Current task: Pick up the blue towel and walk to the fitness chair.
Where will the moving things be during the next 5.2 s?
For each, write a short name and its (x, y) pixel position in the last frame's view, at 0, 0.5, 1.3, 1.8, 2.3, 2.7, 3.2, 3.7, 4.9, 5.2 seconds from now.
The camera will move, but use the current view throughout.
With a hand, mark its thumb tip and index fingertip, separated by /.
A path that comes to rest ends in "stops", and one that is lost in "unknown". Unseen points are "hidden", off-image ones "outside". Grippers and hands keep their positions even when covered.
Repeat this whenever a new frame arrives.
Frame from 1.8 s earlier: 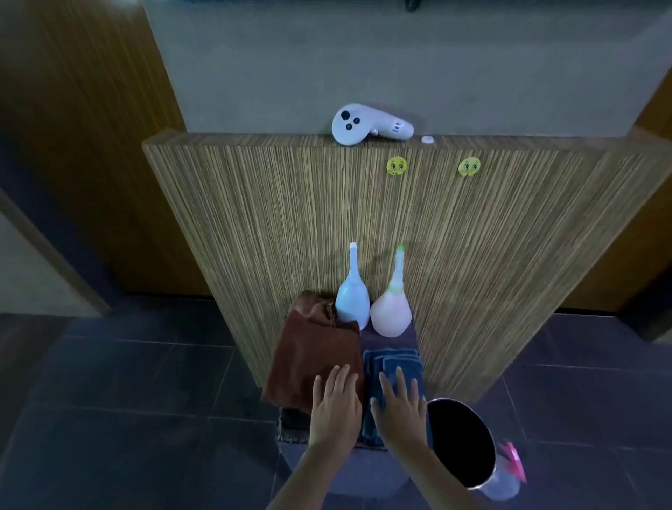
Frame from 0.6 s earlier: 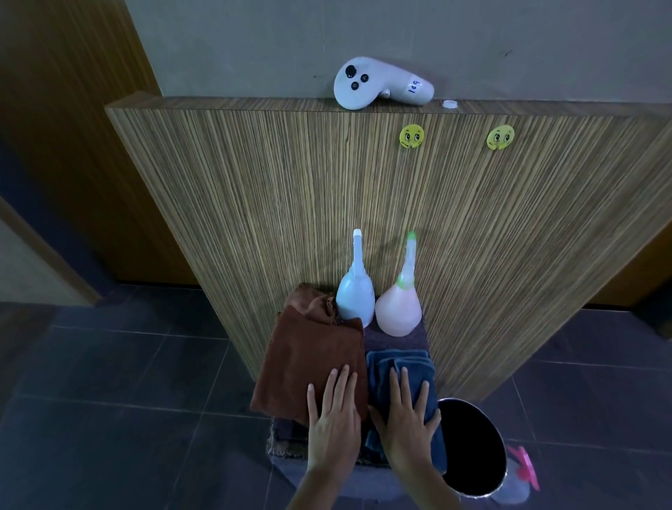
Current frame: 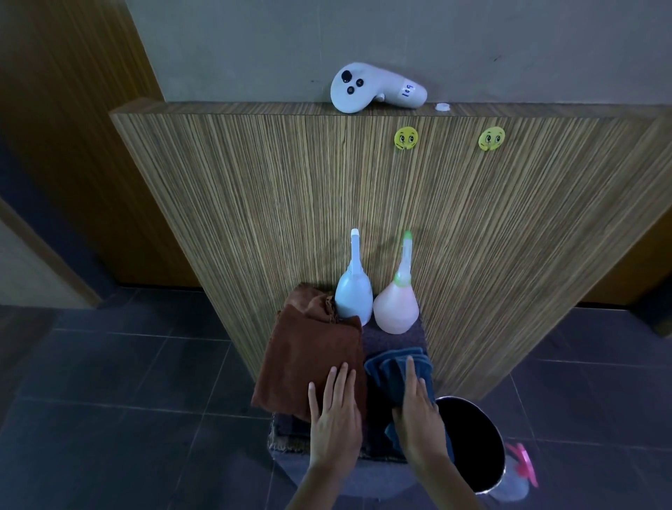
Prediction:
blue towel: (405, 395) (457, 415) outside hidden hidden hidden hidden hidden hidden hidden
left hand: (351, 407)/(352, 384) (392, 407)/(392, 382) outside unknown
right hand: (397, 402)/(415, 356) (451, 410)/(453, 395) outside unknown

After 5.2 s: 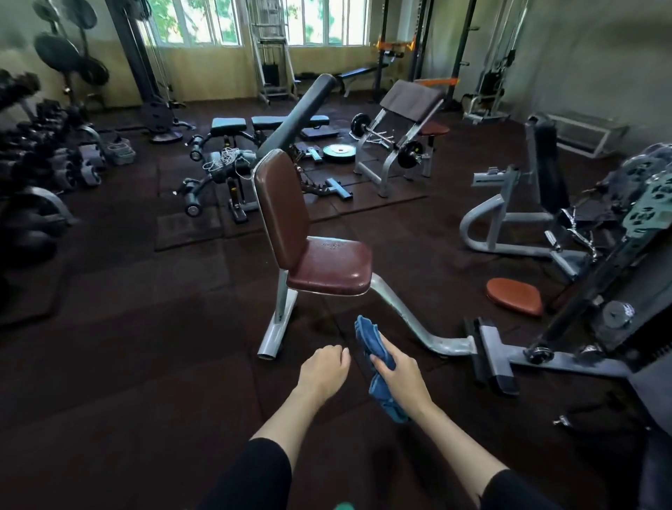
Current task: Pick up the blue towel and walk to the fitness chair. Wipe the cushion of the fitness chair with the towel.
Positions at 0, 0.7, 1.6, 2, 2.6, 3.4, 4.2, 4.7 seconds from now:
blue towel: (377, 367) (364, 252) (343, 230) (333, 243) (332, 258) (321, 247) (315, 272) (321, 245)
left hand: (346, 348)/(340, 365) (336, 250)/(337, 260) (326, 235)/(327, 245) (321, 252)/(319, 258) (315, 273)/(303, 271) (309, 278)/(296, 278) (310, 278)/(299, 275) (310, 282)/(298, 282)
right hand: (372, 358)/(374, 329) (361, 248)/(359, 233) (341, 229)/(331, 220) (334, 242)/(323, 236) (327, 262)/(318, 260) (314, 247)/(309, 243) (311, 274)/(301, 275) (312, 245)/(307, 239)

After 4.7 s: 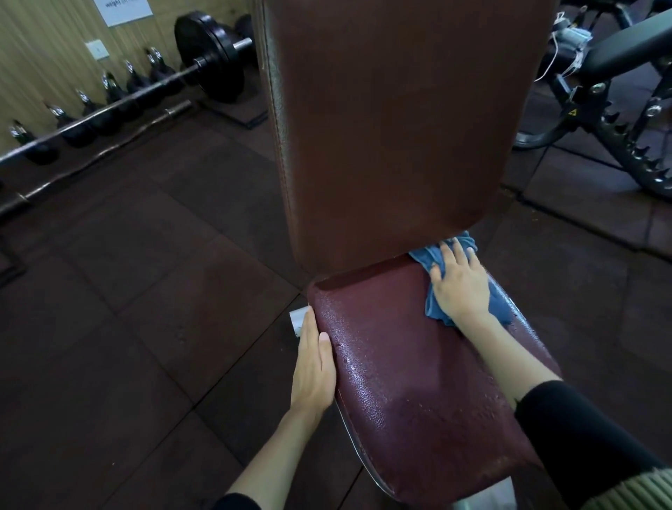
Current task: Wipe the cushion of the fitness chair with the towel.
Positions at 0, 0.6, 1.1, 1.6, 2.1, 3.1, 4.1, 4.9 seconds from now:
blue towel: (458, 282) (369, 367) (368, 355) (420, 440) (472, 441) (539, 404) (488, 402) (521, 399)
left hand: (321, 333)/(310, 307) (304, 332)/(307, 311) (316, 313)/(319, 289) (351, 350)/(359, 320) (381, 386)/(387, 352) (402, 406)/(394, 367) (398, 408)/(386, 367) (416, 389)/(407, 354)
right hand: (435, 265)/(447, 244) (340, 375)/(343, 336) (330, 363)/(339, 320) (389, 419)/(409, 387) (445, 429)/(449, 392) (506, 380)/(509, 360) (445, 380)/(452, 349) (487, 392)/(476, 354)

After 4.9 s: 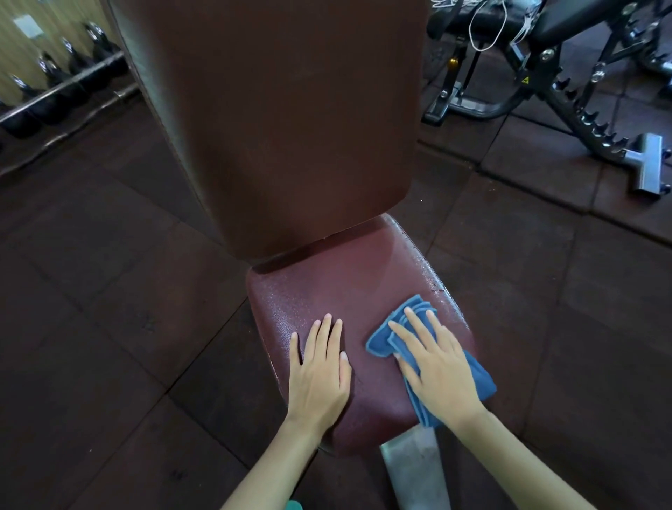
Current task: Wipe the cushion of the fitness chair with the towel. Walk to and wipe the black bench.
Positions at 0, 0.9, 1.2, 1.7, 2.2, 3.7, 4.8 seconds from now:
blue towel: (430, 358) (432, 290) (408, 250) (431, 307) (400, 365) (196, 388) hidden
left hand: (339, 356)/(335, 327) (357, 297)/(350, 275) (359, 281)/(351, 262) (343, 304)/(337, 284) (304, 355)/(299, 326) (117, 382)/(116, 351) unknown
right hand: (402, 354)/(396, 322) (407, 270)/(415, 248) (385, 228)/(391, 210) (402, 303)/(408, 272) (369, 363)/(369, 331) (164, 359)/(179, 321) unknown

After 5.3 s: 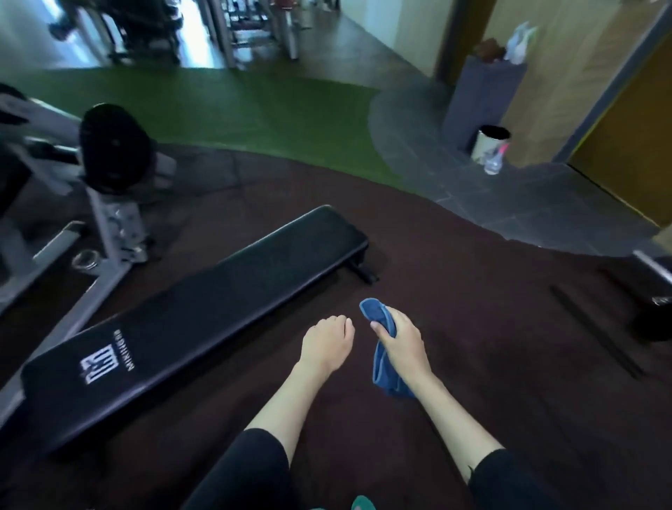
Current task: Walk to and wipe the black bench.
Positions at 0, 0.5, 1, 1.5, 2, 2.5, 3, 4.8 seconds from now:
blue towel: (384, 347) (273, 365) (150, 381) (101, 358) (90, 348) (93, 363) (101, 374) (87, 409)
left hand: (346, 320)/(343, 336) (223, 355)/(227, 371) (88, 388)/(100, 402) (43, 375)/(59, 382) (31, 366)/(47, 367) (50, 395)/(45, 395) (75, 416)/(65, 420) unknown
right hand: (376, 321)/(381, 307) (255, 344)/(255, 327) (125, 365)/(127, 347) (77, 348)/(77, 335) (65, 346)/(63, 333) (72, 375)/(59, 365) (87, 394)/(71, 388) (89, 428)/(58, 437)

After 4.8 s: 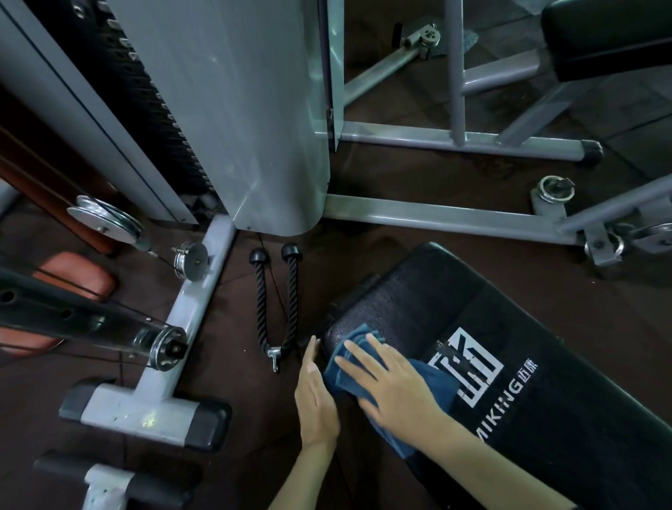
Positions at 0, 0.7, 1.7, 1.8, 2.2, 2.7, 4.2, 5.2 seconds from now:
blue towel: (386, 385) (415, 397) (593, 430) (580, 418) (553, 403) outside outside outside
right hand: (358, 404)/(342, 360) (385, 411)/(369, 363) (587, 397)/(617, 389) (575, 378)/(602, 374) (519, 379)/(551, 355) outside outside outside

